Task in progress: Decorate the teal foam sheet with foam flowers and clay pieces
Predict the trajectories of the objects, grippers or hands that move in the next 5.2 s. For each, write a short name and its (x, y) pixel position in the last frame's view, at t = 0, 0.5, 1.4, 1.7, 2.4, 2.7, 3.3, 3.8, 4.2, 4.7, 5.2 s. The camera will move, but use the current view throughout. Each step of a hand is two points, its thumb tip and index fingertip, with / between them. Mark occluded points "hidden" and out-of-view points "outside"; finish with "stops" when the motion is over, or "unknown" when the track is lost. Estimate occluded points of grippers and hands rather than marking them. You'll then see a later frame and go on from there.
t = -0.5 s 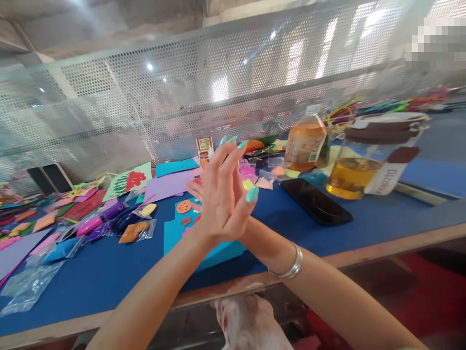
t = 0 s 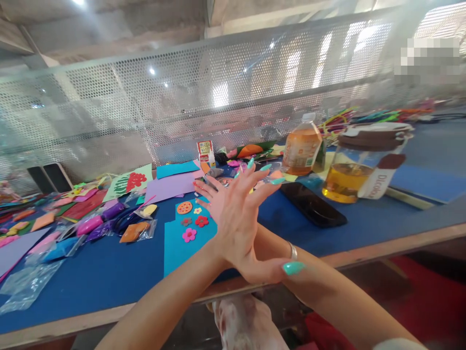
yellow clay lump: hidden hidden (199, 197) (201, 201) (198, 199) (195, 197) (197, 198) (197, 199) (198, 200) (199, 194) (207, 191)

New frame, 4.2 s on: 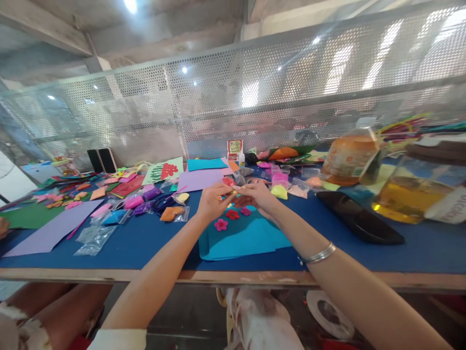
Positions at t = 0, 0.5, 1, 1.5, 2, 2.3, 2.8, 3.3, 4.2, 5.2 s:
yellow clay lump: (235, 193) (235, 188) (243, 186) (247, 184) (247, 187) (249, 190) (249, 191) (252, 191) (251, 192) hidden
left hand: (236, 194)/(237, 194) (229, 187)/(231, 187) (234, 194)/(238, 187) (225, 188)/(229, 186) (235, 199)/(230, 197) (230, 192)/(232, 186) (231, 194)/(233, 191) (231, 195)/(233, 194) (232, 196)/(234, 194) (231, 194)/(233, 190)
right hand: (233, 189)/(234, 196) (240, 186)/(239, 188) (235, 191)/(237, 190) (244, 184)/(247, 182) (245, 182)/(248, 182) (246, 185)/(244, 182) (248, 187)/(245, 183) stops

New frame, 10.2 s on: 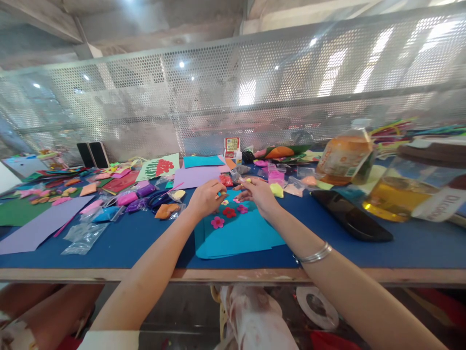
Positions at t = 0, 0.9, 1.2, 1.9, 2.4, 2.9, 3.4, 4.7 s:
yellow clay lump: (249, 181) (247, 181) (246, 181) (249, 178) (246, 186) (235, 194) (235, 192) (245, 195)
left hand: (226, 194)/(225, 193) (228, 194)/(225, 193) (226, 194)/(227, 192) (225, 191)/(227, 187) (221, 186)/(225, 183) (236, 201)/(229, 190) (237, 197)/(229, 195) (229, 195)/(229, 191)
right hand: (239, 181)/(239, 183) (239, 182)/(238, 185) (237, 181)/(236, 183) (239, 176)/(238, 183) (243, 171)/(246, 193) (229, 189)/(237, 199) (231, 190)/(238, 201) (234, 186)/(234, 191)

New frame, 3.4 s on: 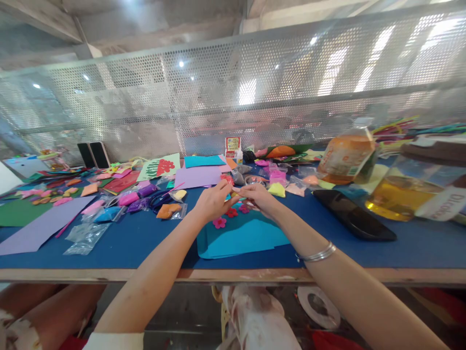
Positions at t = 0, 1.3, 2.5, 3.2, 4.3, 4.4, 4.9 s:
yellow clay lump: (237, 192) (246, 195) (244, 182) (249, 179) (252, 193) (251, 196) (254, 194)
left hand: (239, 197)/(231, 195) (231, 195)/(230, 190) (230, 198)/(229, 195) (223, 193)/(229, 187) (225, 191)/(228, 187) (226, 189)/(229, 184) (237, 195)/(235, 194)
right hand: (233, 189)/(240, 200) (236, 185)/(236, 191) (242, 182)/(242, 182) (251, 178)/(253, 177) (240, 182)/(237, 185) (235, 184)/(233, 190) (234, 189)/(236, 199)

